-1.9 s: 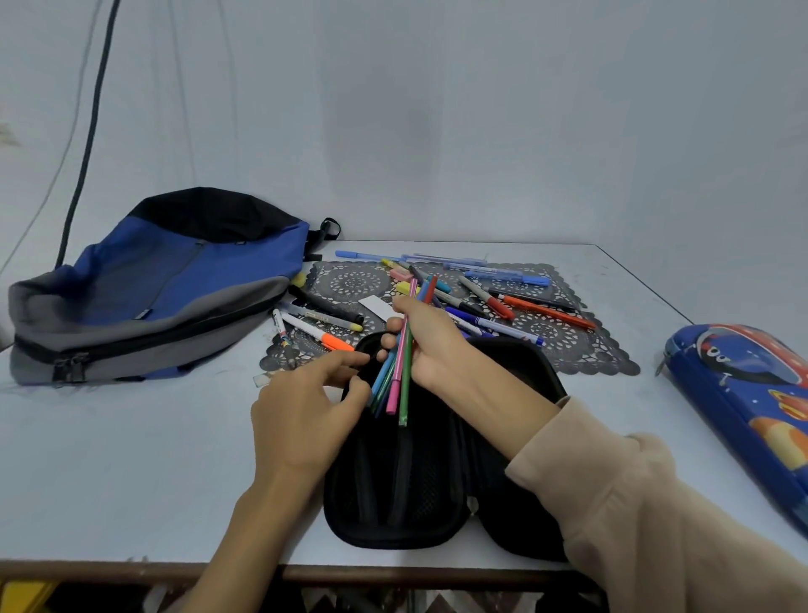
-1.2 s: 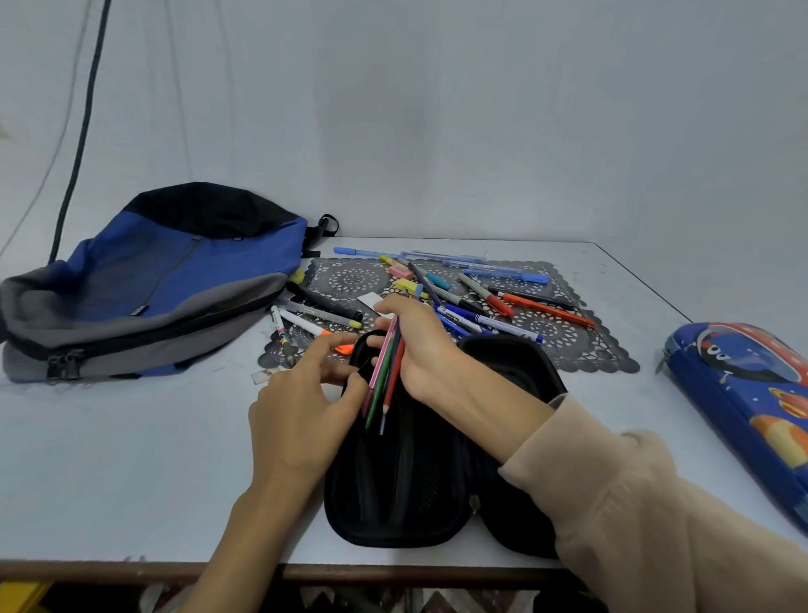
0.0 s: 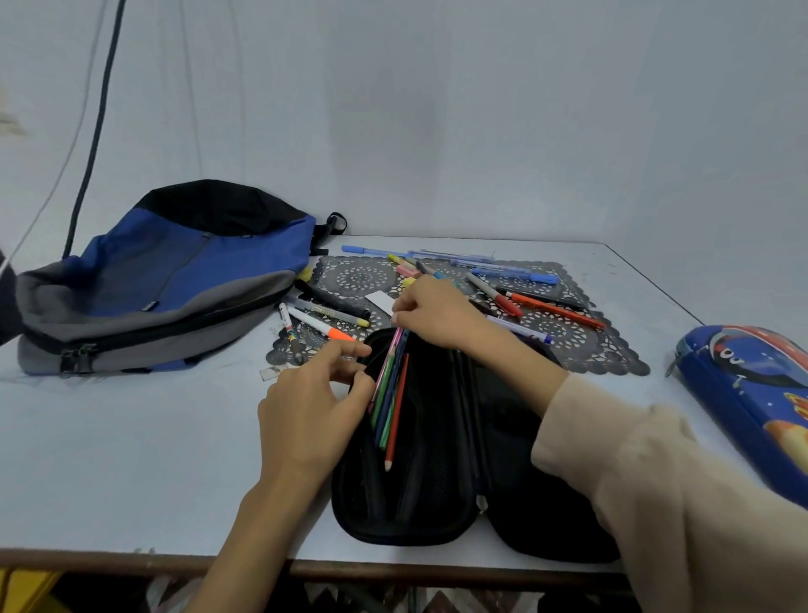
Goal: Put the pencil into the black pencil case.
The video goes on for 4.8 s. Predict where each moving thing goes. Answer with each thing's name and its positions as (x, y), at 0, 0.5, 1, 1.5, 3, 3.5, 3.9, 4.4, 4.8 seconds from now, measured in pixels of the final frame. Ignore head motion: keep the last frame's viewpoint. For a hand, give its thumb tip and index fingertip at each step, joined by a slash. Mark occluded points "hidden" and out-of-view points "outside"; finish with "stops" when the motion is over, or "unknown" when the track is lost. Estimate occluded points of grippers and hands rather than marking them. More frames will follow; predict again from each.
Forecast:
bunch of colored pencils: (390, 392) (391, 418) (389, 428) (390, 433) (393, 430) (390, 432) stops
left hand: (362, 373)/(371, 350) (365, 369)/(370, 348) (370, 368)/(377, 350) (409, 403)/(397, 354) (366, 390)/(377, 356) (366, 378)/(374, 352) stops
right hand: (398, 317)/(395, 315) (419, 322)/(383, 322) (389, 383)/(392, 363) (404, 387)/(395, 344) (406, 374)/(385, 371) (408, 376)/(385, 372) (407, 379)/(368, 380) (407, 381)/(367, 384) (405, 380)/(366, 377)

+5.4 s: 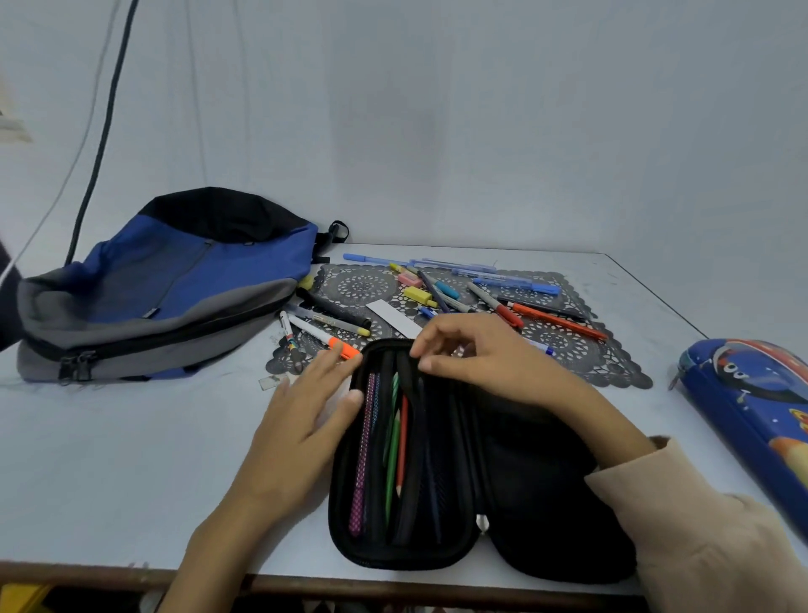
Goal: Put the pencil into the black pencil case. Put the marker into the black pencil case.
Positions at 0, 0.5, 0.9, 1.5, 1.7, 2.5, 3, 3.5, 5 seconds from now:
white marker with blue cap: (538, 346) (538, 346) (516, 341) (490, 334) (483, 332) (476, 286) (487, 262) (486, 281) (305, 312)
gray marker with black cap: (464, 310) (464, 310) (464, 310) hidden hidden (480, 310) (494, 254) hidden (310, 301)
white marker with orange cap: (324, 337) (324, 337) (324, 337) (324, 337) (324, 337) (324, 337) (324, 337) (324, 337) (343, 338)
left hand: (359, 392)/(369, 350) (308, 437)/(316, 370) (308, 440)/(316, 375) (317, 435)/(318, 372) (326, 418)/(325, 362) stops
right hand: (423, 364)/(413, 359) (492, 278)/(483, 276) (491, 329)/(489, 330) (462, 330)/(489, 320) (481, 313)/(490, 316) (481, 295)/(495, 290) (499, 268)/(512, 269) (491, 289)/(509, 288) (330, 324)/(342, 312)

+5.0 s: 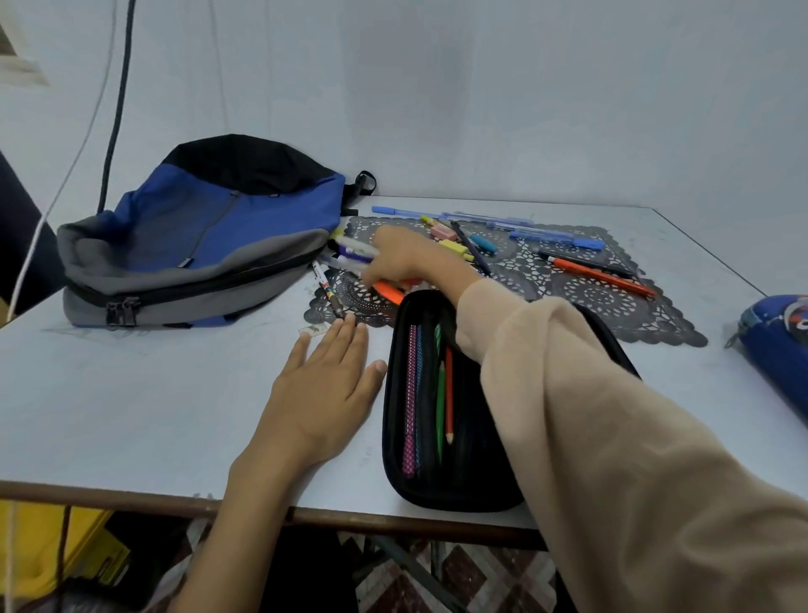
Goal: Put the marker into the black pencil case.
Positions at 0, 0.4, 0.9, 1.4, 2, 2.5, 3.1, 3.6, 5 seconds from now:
white marker with blue cap: (357, 254) (469, 170) (496, 193) (485, 217) (495, 233) (528, 202) (361, 220) (366, 246) (552, 187)
white marker with blue cap: hidden hidden hidden hidden (496, 225) (533, 194) (363, 211) (367, 236) (566, 155)
gray marker with black cap: (357, 245) (471, 208) (489, 199) (477, 225) (501, 211) (522, 199) (357, 228) hidden (524, 242)
gray marker with red cap: hidden (455, 217) hidden hidden hidden hidden hidden hidden (597, 247)
white marker with orange cap: (383, 288) (446, 222) hidden hidden hidden hidden hidden hidden hidden
thick black marker: (371, 264) (371, 264) (371, 264) (371, 264) (371, 264) (371, 264) (371, 264) (363, 262) (503, 215)
left hand: (376, 361)/(366, 310) (374, 362)/(366, 309) (375, 360)/(366, 310) (376, 361)/(367, 309) (376, 360)/(367, 310) (376, 361)/(366, 310) (376, 362)/(366, 310) (376, 362)/(367, 311) (474, 289)/(498, 262)
right hand: (365, 276)/(379, 263) (446, 198)/(451, 196) (494, 220)/(500, 210) (494, 240)/(491, 238) (497, 253)/(508, 248) (516, 230)/(530, 217) (374, 243)/(374, 226) (388, 262)/(386, 229) (456, 226)/(463, 185)

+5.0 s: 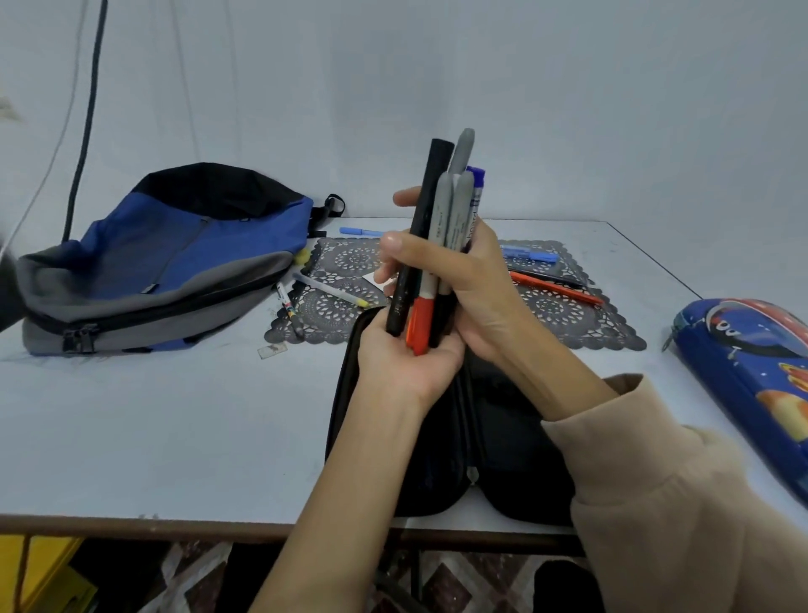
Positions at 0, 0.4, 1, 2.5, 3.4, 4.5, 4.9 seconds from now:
white marker with blue cap: (472, 209) (518, 197) (503, 264) (386, 380) (388, 379) (385, 377) (383, 383)
white marker with blue cap: (477, 181) (528, 171) hidden (407, 373) (396, 384) (394, 358) (396, 343)
gray marker with black cap: (452, 259) (490, 255) (470, 314) (376, 389) (372, 367) (371, 366) (373, 390)
gray marker with red cap: (429, 265) (472, 255) (457, 305) hidden hidden hidden hidden
white marker with orange cap: hidden (450, 325) (434, 356) hidden hidden hidden hidden
thick black marker: (420, 236) (472, 221) (460, 283) (380, 320) (380, 320) (387, 300) (388, 300)
left hand: (418, 304)/(434, 278) (441, 289)/(459, 273) (395, 368)/(387, 341) (356, 351)/(363, 324) (391, 370)/(400, 330) (400, 368)/(405, 316) (405, 350)/(417, 283)
right hand: (384, 247)/(393, 209) (426, 216)/(452, 228) (433, 249)/(448, 270) (432, 277)/(404, 275) (396, 385)/(404, 352) (409, 338)/(416, 345) (411, 339)/(417, 346)

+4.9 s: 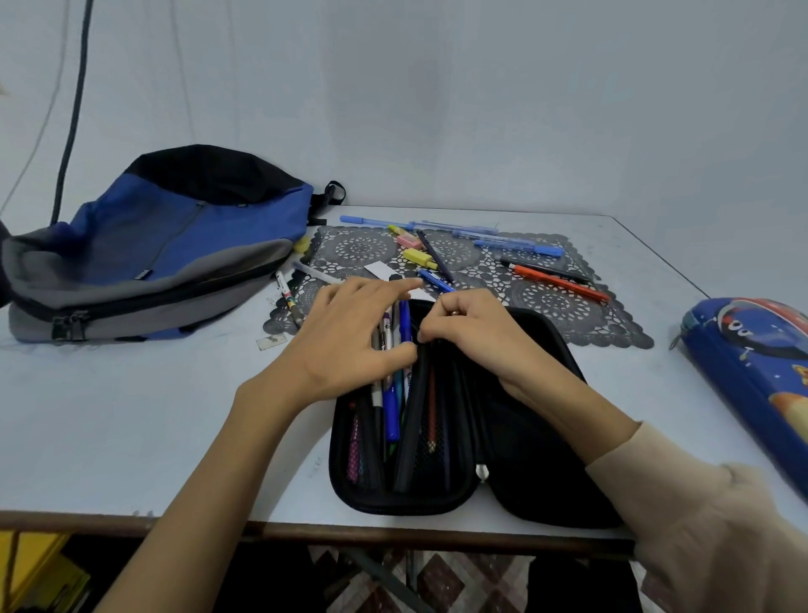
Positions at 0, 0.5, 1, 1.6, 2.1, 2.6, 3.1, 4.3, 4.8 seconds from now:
white marker with blue cap: (389, 379) (391, 399) (402, 390) (434, 412) stops
white marker with blue cap: (405, 339) (421, 414) (446, 412) stops
gray marker with black cap: (377, 386) (378, 382) (378, 371) (387, 371) stops
white marker with orange cap: hidden (385, 369) (387, 363) (387, 359) (387, 362) (390, 385) stops
gray marker with teal cap: (403, 358) (403, 358) (403, 358) (403, 401) (413, 391) stops
thick black marker: (395, 293) (396, 293) (397, 318) (397, 318) (397, 332) (405, 362) (406, 375) stops
left hand: (412, 344)/(424, 275) (414, 357)/(417, 308) (399, 387)/(409, 350) (414, 419)/(424, 339) (394, 284)/(400, 256) (399, 318)/(418, 293) (416, 337)/(408, 290) (400, 342)/(398, 292) (391, 351)/(394, 292)
right hand: (416, 333)/(423, 341) (417, 332)/(421, 338) (419, 332)/(419, 337) (413, 316)/(416, 320) (416, 341)/(416, 319) (426, 328)/(427, 308) (420, 327)/(421, 308) (417, 330)/(419, 318) (416, 330)/(419, 319)

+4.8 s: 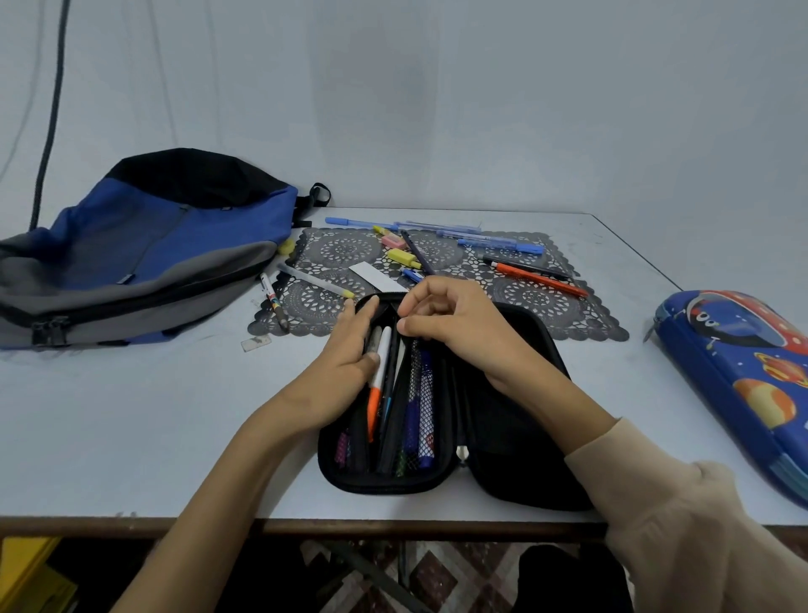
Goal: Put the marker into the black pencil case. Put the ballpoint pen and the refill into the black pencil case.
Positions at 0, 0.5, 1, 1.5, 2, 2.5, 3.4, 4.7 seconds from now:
bunch of orange and black ballpoint pens: (537, 276) (537, 276) (537, 276) (537, 276) (515, 269) (517, 270) (510, 263) (406, 225)
left hand: (375, 349)/(377, 291) (362, 334)/(364, 273) (366, 331)/(353, 261) (288, 370)/(303, 327) (293, 389)/(307, 338) stops
right hand: (398, 328)/(400, 317) (395, 328)/(399, 319) (393, 330)/(397, 321) (388, 329)/(392, 332) (528, 274)/(528, 269) (533, 277)/(534, 271) (535, 270)/(531, 258) (397, 227)/(396, 232)

